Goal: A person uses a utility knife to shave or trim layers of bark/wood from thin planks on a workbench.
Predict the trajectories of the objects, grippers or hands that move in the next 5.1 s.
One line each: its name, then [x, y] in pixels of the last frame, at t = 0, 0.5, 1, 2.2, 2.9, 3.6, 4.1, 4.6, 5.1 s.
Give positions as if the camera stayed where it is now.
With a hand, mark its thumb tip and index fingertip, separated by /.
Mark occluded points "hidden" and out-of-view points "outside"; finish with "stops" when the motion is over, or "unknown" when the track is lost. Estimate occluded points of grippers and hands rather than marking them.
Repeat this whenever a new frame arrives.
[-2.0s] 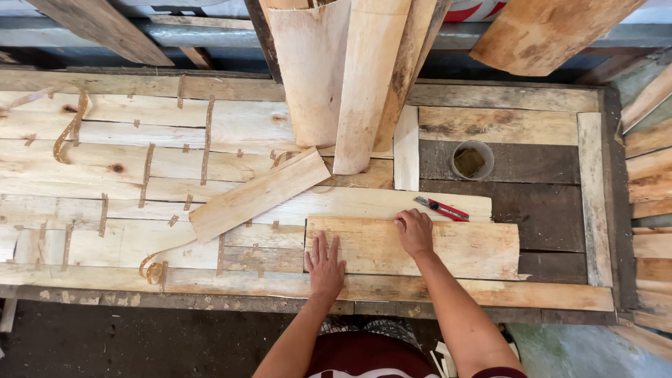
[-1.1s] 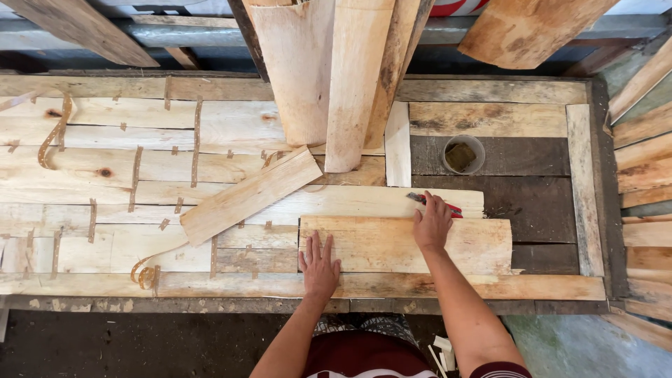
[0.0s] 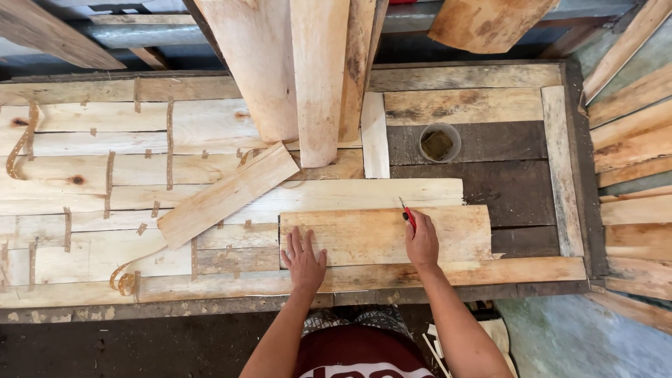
red utility knife: [408, 216] [406, 218] [408, 221] [411, 226] [411, 225] [425, 230] [474, 243] [487, 232] [470, 202]
left hand: [324, 251]/[309, 231] [323, 253]/[308, 231] [354, 233]/[343, 207] [367, 238]/[348, 210] [370, 243]/[349, 210] [363, 259]/[351, 210] [367, 248]/[350, 213] [388, 236]/[366, 207] [390, 239]/[367, 210]
right hand: [408, 222]/[411, 209] [405, 223]/[408, 212] [408, 227]/[410, 217] [411, 232]/[415, 221] [410, 233]/[413, 220] [421, 236]/[428, 227] [462, 248]/[473, 247] [477, 236]/[489, 231] [463, 210]/[473, 200]

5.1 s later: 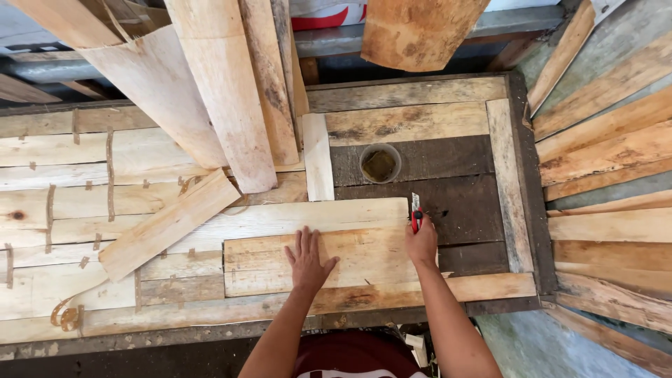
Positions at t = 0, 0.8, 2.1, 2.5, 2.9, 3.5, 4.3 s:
red utility knife: [416, 215] [416, 208] [420, 214] [435, 215] [446, 210] [405, 236] [277, 243]
wide tan veneer sheet with a notched end: [330, 260] [328, 259] [329, 260] [326, 262] [326, 260] [329, 279] [324, 280]
left hand: [338, 258]/[314, 230] [338, 262]/[318, 230] [336, 265]/[311, 230] [322, 245]/[314, 236] [322, 231]/[315, 232] [302, 252]/[290, 237] [273, 258]/[226, 243]
right hand: [409, 223]/[419, 213] [405, 220]/[412, 214] [407, 221]/[419, 219] [422, 220]/[436, 221] [431, 214]/[444, 218] [394, 240]/[406, 238] [283, 247]/[278, 237]

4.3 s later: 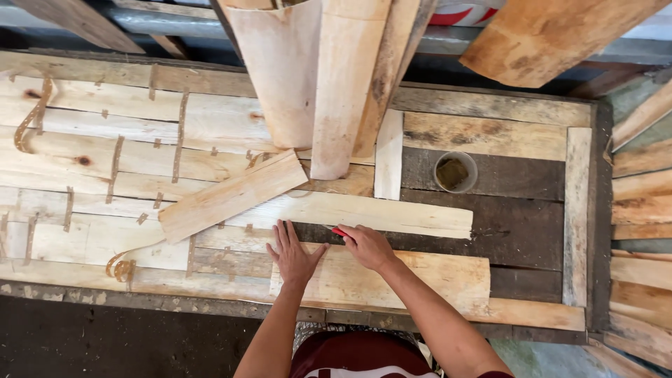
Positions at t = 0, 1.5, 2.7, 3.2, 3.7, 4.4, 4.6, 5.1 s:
red utility knife: [339, 232] [323, 230] [334, 226] [346, 227] [360, 228] stops
left hand: [329, 246]/[286, 221] [319, 245]/[299, 215] [318, 244]/[298, 217] [318, 244]/[298, 215] [318, 245]/[297, 216] [353, 251]/[337, 222] stops
right hand: [345, 238]/[340, 226] [327, 233]/[320, 224] [337, 229]/[329, 223] [350, 229]/[342, 224] [363, 231]/[356, 226] [368, 232]/[359, 226] stops

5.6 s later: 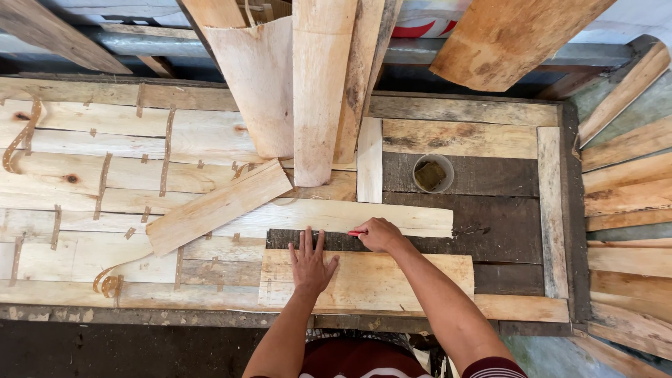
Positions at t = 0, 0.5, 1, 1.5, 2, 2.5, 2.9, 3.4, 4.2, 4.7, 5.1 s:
red utility knife: [358, 233] [376, 235] [399, 239] [427, 261] [483, 259] [487, 252] [482, 245] [477, 245] stops
wide tan veneer sheet with a notched end: [368, 281] [368, 281] [368, 281] [368, 281] [365, 282] [371, 266] [369, 263] stops
left hand: [339, 257]/[321, 229] [338, 257]/[322, 230] [337, 257]/[321, 231] [357, 256]/[346, 234] [359, 259]/[352, 253] [365, 242]/[357, 235] [359, 240]/[353, 233] [359, 244]/[352, 230] [364, 252]/[356, 230] [362, 254]/[356, 231] [365, 255]/[343, 229]
right hand: [360, 235]/[353, 231] [381, 237]/[373, 233] [404, 241]/[396, 235] [425, 266]/[420, 257] [474, 264]/[482, 263] [475, 253]/[484, 252] [472, 247]/[480, 244] [466, 248]/[476, 244] stops

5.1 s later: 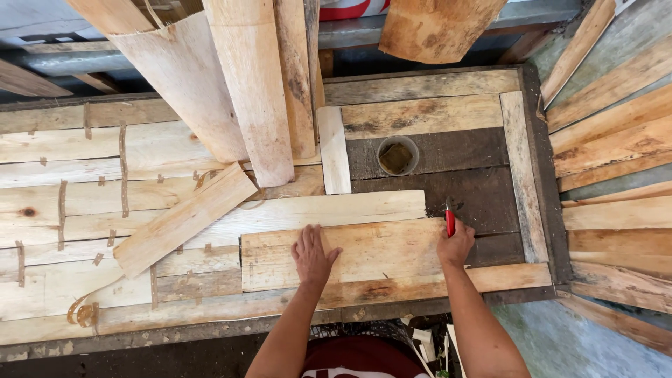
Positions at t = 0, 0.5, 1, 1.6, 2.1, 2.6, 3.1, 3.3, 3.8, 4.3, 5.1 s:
red utility knife: [449, 222] [371, 225] [346, 225] [349, 212] [357, 215] stops
thin wood sliver: hidden hidden hidden hidden [302, 232] [299, 235] [356, 148] stops
left hand: [341, 248]/[316, 225] [340, 254]/[311, 229] [340, 255]/[310, 230] [337, 257]/[314, 235] [333, 257]/[311, 236] [333, 258]/[311, 237] [332, 256]/[312, 230] [332, 256]/[313, 230] [330, 253]/[311, 227] [338, 257]/[314, 227] [339, 287]/[308, 245]
right hand: [443, 229]/[451, 217] [368, 229]/[372, 215] [342, 228]/[339, 217] [350, 217]/[347, 199] [313, 229]/[311, 226] [313, 231]/[313, 231] [367, 184]/[368, 175] [409, 212]/[416, 198] [432, 236]/[452, 226] [429, 239]/[449, 227] [400, 262]/[436, 228]

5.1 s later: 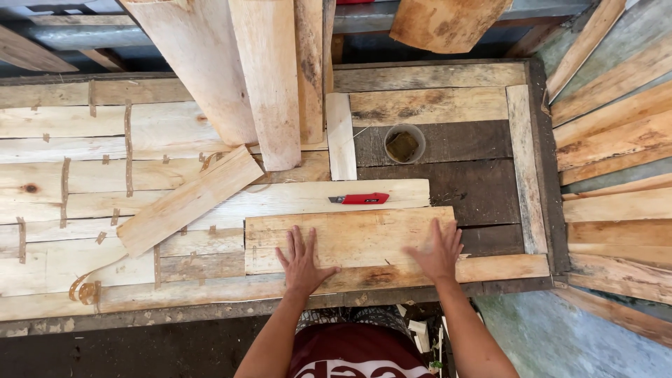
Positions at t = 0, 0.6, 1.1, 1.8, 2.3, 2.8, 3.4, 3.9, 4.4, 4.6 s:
left hand: [341, 271]/[312, 228] [343, 269]/[312, 227] [343, 270]/[313, 227] [345, 271]/[314, 228] [344, 270]/[312, 230] [342, 267]/[310, 232] [338, 260]/[310, 232] [341, 253]/[310, 224] [335, 254]/[310, 224] [336, 255]/[305, 221]
right hand: [402, 249]/[438, 217] [419, 259]/[448, 241] [430, 264]/[466, 249] [447, 264]/[469, 249] [446, 262]/[471, 245] [444, 246]/[456, 239] [443, 246]/[456, 241] [443, 246]/[456, 239] [443, 244]/[457, 234] [432, 241]/[451, 221]

